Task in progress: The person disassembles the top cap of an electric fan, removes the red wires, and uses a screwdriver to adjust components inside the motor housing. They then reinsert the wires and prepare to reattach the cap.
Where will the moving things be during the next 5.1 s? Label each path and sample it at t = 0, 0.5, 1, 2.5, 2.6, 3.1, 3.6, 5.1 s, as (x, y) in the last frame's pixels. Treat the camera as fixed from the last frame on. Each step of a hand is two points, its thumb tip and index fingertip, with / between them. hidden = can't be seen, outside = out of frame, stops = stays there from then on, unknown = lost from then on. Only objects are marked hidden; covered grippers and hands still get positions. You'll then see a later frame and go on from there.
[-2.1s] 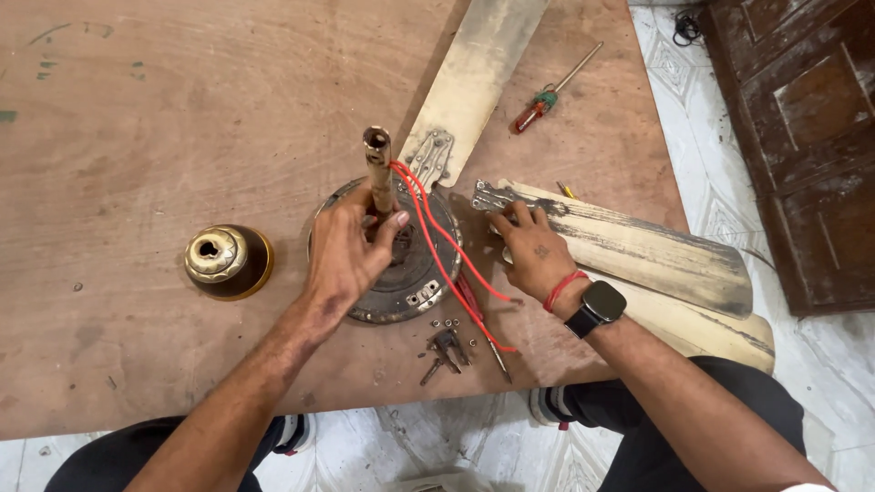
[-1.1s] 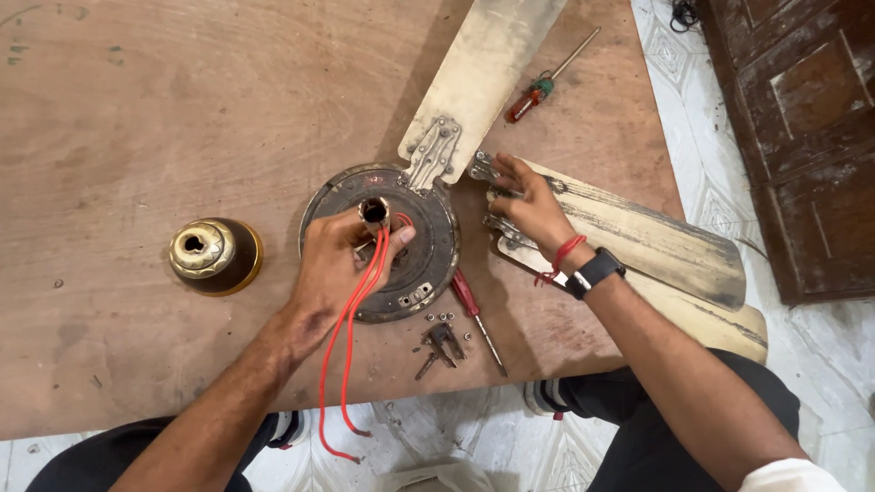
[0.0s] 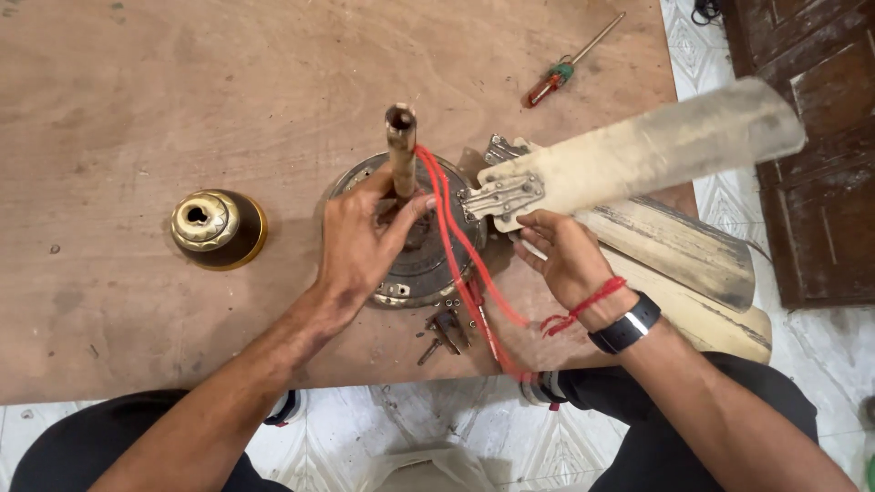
red-handled screwdriver: (481, 310) (472, 312) (488, 281) (432, 169) (431, 171) (423, 176) (418, 187) (420, 184)
left hand: (432, 198)/(412, 187) (424, 210)/(406, 179) (425, 215)/(406, 183) (413, 235)/(399, 162) (412, 235)/(400, 164) (415, 234)/(403, 164) (411, 230)/(400, 158) (416, 235)/(400, 163)
right hand: (536, 217)/(527, 215) (468, 293)/(489, 265) (483, 295)/(505, 239) (492, 161)/(515, 110) (490, 165)/(511, 114) (486, 167)/(499, 119) (485, 158)/(489, 131) (494, 158)/(511, 124)

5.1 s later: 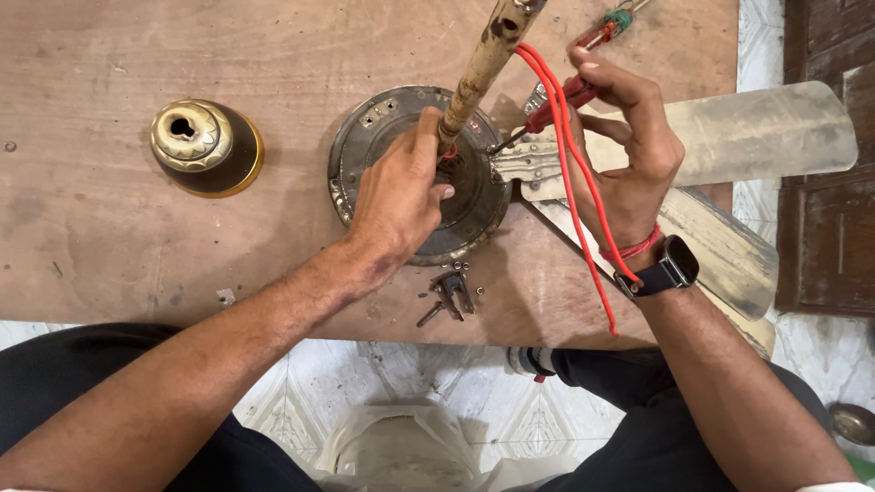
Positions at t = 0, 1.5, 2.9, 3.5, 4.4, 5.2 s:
right hand: (554, 111)/(589, 70) (575, 97)/(588, 79) stops

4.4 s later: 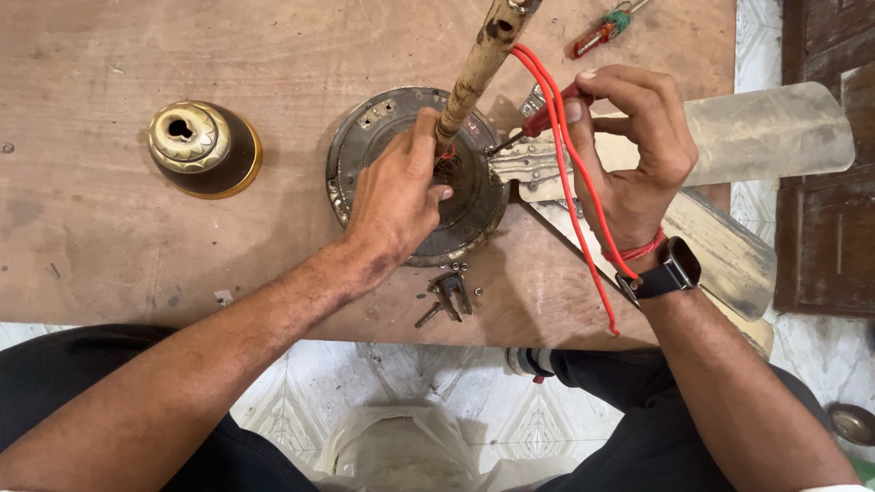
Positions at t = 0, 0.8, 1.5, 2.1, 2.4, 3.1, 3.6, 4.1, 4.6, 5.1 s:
right hand: (573, 97)/(584, 83) (575, 96)/(589, 79) (581, 97)/(592, 73) (579, 96)/(594, 71) (580, 93)/(599, 68) (577, 89)/(594, 69) (573, 90)/(590, 71) stops

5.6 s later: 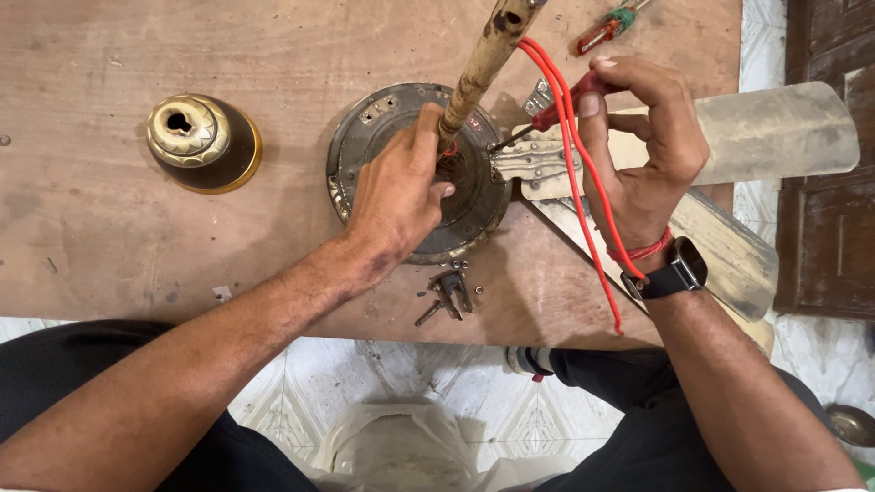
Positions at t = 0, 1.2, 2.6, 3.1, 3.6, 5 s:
red-handled screwdriver: (544, 118) (548, 111) (575, 110) (568, 115) stops
left hand: (443, 187)/(431, 95) (446, 185)/(430, 93) (462, 290)/(441, 219) (449, 292)/(435, 231) (439, 286)/(435, 239) (504, 271)/(487, 249)
right hand: (591, 93)/(603, 70) (585, 85)/(602, 65) (610, 73)/(621, 46) (600, 82)/(619, 47) (595, 82)/(609, 50) (600, 83)/(612, 50)

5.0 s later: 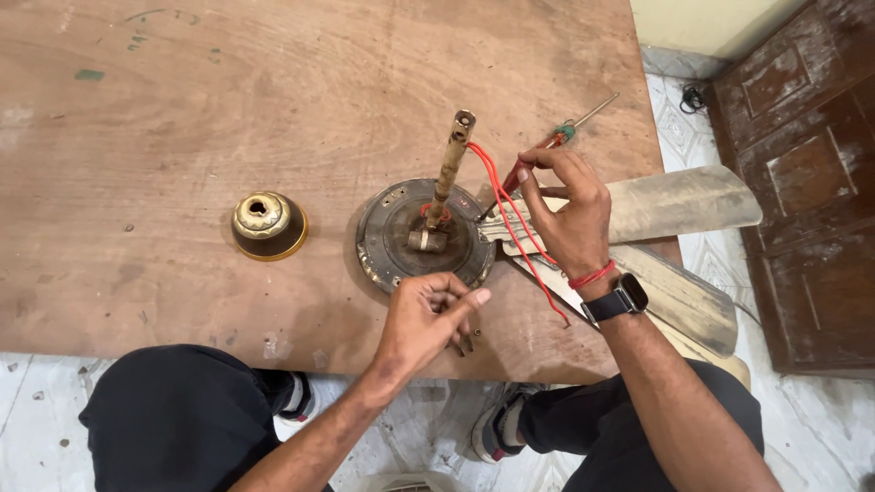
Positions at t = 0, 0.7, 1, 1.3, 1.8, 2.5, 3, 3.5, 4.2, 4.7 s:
red-handled screwdriver: (506, 189) (504, 190) (503, 189) (504, 190) (502, 189) (501, 191) (496, 203) (493, 203) (495, 189) (492, 189)
left hand: (485, 309)/(472, 296) (446, 259)/(482, 249) (451, 267)/(470, 277) (472, 292)/(462, 271) (441, 253)/(449, 295) (546, 398)/(517, 412) outside unknown
right hand: (522, 170)/(524, 152) (522, 171)/(523, 153) (521, 171)/(523, 153) (521, 171)/(522, 153) (520, 170)/(522, 152) (517, 173)/(520, 154) (511, 180)/(517, 164) (507, 184)/(508, 165) (507, 175)/(512, 155) (502, 175)/(508, 153)

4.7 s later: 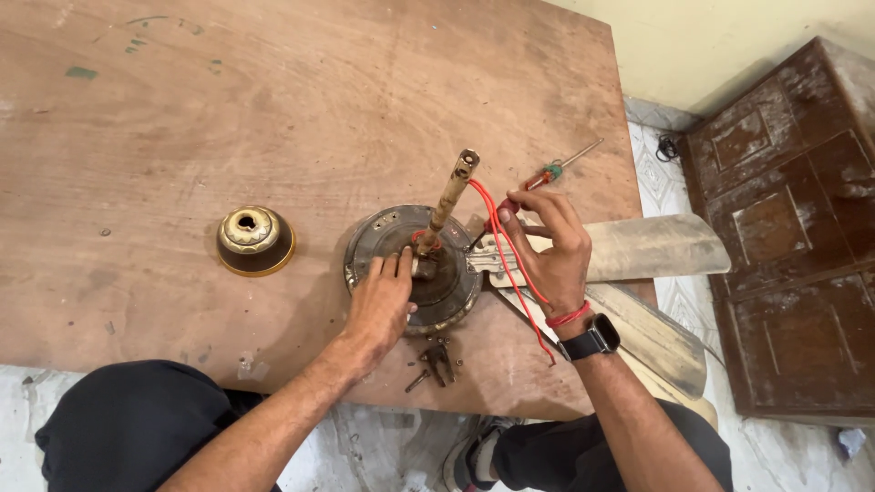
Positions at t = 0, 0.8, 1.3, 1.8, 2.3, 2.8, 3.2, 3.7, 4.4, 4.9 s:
left hand: (413, 311)/(404, 249) (406, 308)/(376, 250) stops

